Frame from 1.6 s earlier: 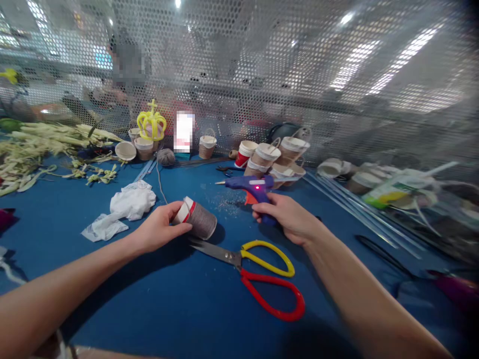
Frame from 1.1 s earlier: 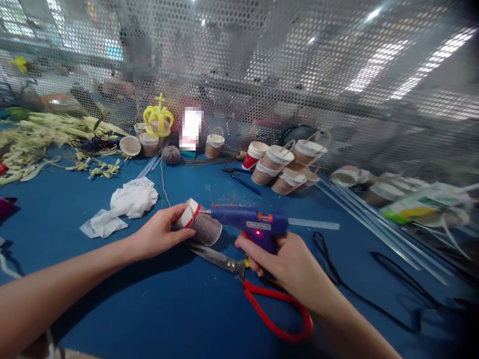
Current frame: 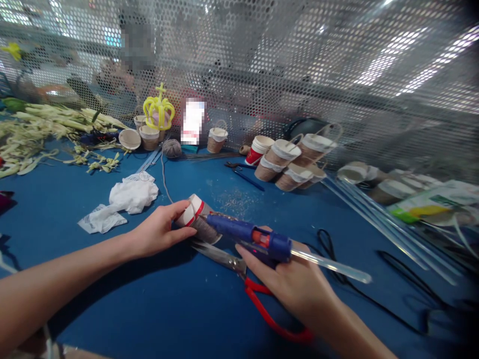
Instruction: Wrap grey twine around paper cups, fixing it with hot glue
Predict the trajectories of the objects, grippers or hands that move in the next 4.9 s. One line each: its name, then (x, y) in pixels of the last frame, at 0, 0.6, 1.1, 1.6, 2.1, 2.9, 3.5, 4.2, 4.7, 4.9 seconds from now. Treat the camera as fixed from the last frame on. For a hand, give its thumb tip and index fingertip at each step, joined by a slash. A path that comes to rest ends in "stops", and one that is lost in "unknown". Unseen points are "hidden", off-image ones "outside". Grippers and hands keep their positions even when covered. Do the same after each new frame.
blue hot glue gun: (254, 238) (261, 232) (259, 235) (261, 232) (264, 230) (260, 217) (255, 230) (248, 244) (253, 240) (260, 231)

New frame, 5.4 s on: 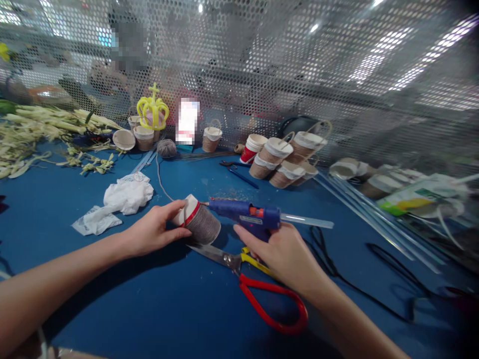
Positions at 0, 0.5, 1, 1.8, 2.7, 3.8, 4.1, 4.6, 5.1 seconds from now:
twine-wrapped paper cup: (198, 220) (198, 221) (200, 220) (201, 220) (208, 234) (212, 237) (213, 235) (196, 212) (202, 216)
blue hot glue gun: (249, 215) (253, 196) (245, 194) hidden (246, 199) stops
grey twine strand: (159, 182) (159, 182) (159, 182) (172, 172) (224, 170) (202, 183) (199, 184) (181, 173) (181, 173)
left hand: (191, 231)/(196, 214) (191, 231)/(195, 214) (188, 231)/(189, 222) (188, 231)/(193, 223) (200, 245)/(206, 222) (199, 249)/(206, 223) (198, 247)/(207, 220) (193, 221)/(193, 201) (196, 228)/(203, 208)
right hand: (238, 222)/(237, 229) (240, 209)/(246, 216) (241, 195)/(246, 203) (181, 183)/(180, 187) (230, 170)/(227, 177) (212, 188)/(213, 197) (207, 194)/(210, 205) (206, 200)/(204, 205) (208, 218)/(204, 211)

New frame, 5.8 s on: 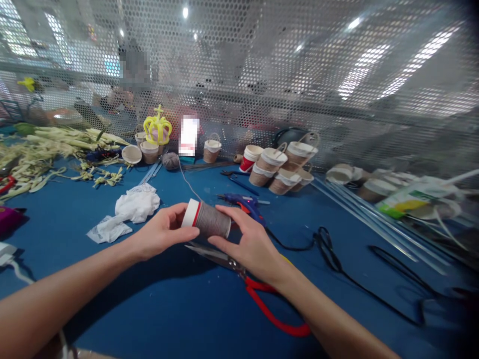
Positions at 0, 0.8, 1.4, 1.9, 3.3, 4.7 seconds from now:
twine-wrapped paper cup: (207, 219) (212, 254) (212, 261) (200, 229) (193, 225) (194, 225)
blue hot glue gun: (245, 202) (245, 202) (245, 202) (244, 204) (242, 237) (244, 239)
left hand: (200, 231)/(205, 215) (208, 264)/(208, 255) (208, 233)/(203, 254) (194, 217)/(184, 236) (191, 209)/(193, 226) (191, 216)/(185, 236)
right hand: (211, 237)/(215, 208) (223, 232)/(202, 218) (226, 232)/(198, 215) (250, 216)/(251, 216) (235, 244)/(232, 247) (241, 245)/(236, 246)

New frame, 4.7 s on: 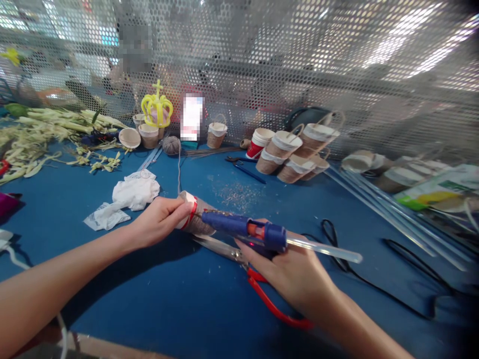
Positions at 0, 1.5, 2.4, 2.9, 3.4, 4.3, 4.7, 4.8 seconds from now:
blue hot glue gun: (250, 231) (261, 217) (259, 223) (251, 232) (247, 236) (260, 198) (250, 184) (248, 183)
left hand: (192, 205)/(186, 226) (190, 215)/(183, 231) (193, 214)/(185, 231) (191, 212)/(176, 228) (192, 212)/(177, 229) (192, 214)/(177, 231) (198, 239)/(182, 231) (197, 237)/(189, 229)
right hand: (247, 237)/(240, 238) (246, 226)/(266, 242) (246, 234)/(263, 249) (241, 243)/(247, 250) (241, 246)/(241, 244) (242, 215)/(258, 235) (247, 188)/(251, 200) (244, 187)/(250, 199)

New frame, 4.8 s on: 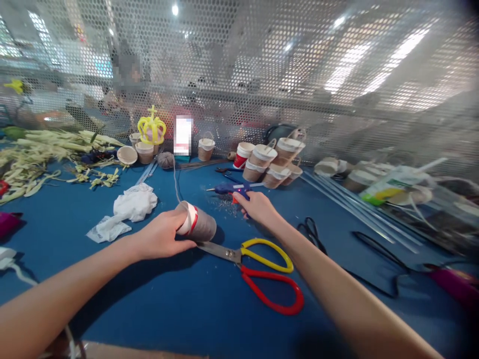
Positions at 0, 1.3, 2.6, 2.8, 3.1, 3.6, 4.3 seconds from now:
twine-wrapped paper cup: (197, 222) (201, 232) (206, 233) (206, 234) (204, 227) (200, 219) (198, 212)
grey twine strand: (175, 182) (208, 175) (192, 189) (189, 190) (184, 187) (178, 183) (178, 183)
left hand: (194, 240)/(187, 234) (195, 244)/(200, 233) (196, 249)/(198, 243) (196, 249)/(198, 244) (198, 241)/(199, 233) (194, 223)/(203, 215) (192, 224)/(197, 211)
right hand: (233, 194)/(238, 204) (212, 180)/(209, 187) (200, 201)/(199, 208) (197, 204)/(197, 212) (200, 196)/(199, 210) (204, 218)/(202, 220) (201, 228)/(205, 199)

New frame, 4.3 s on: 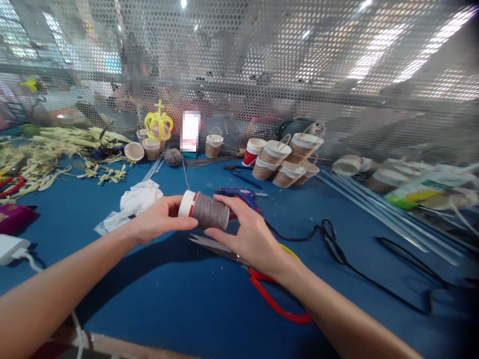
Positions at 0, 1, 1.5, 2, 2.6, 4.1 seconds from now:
twine-wrapped paper cup: (204, 210) (204, 216) (199, 223) (201, 219) (196, 221) (191, 213)
blue hot glue gun: (244, 196) (244, 196) (244, 196) (244, 196) (244, 197) (236, 227)
left hand: (198, 223)/(203, 209) (196, 208)/(203, 213) (197, 205)/(198, 213) (192, 203)/(194, 211) (190, 204)/(190, 218) (187, 197)/(188, 212)
right hand: (207, 228)/(212, 197) (206, 231)/(210, 203) (204, 238)/(203, 209) (205, 235)/(207, 208) (250, 204)/(253, 205) (229, 237)/(233, 241)

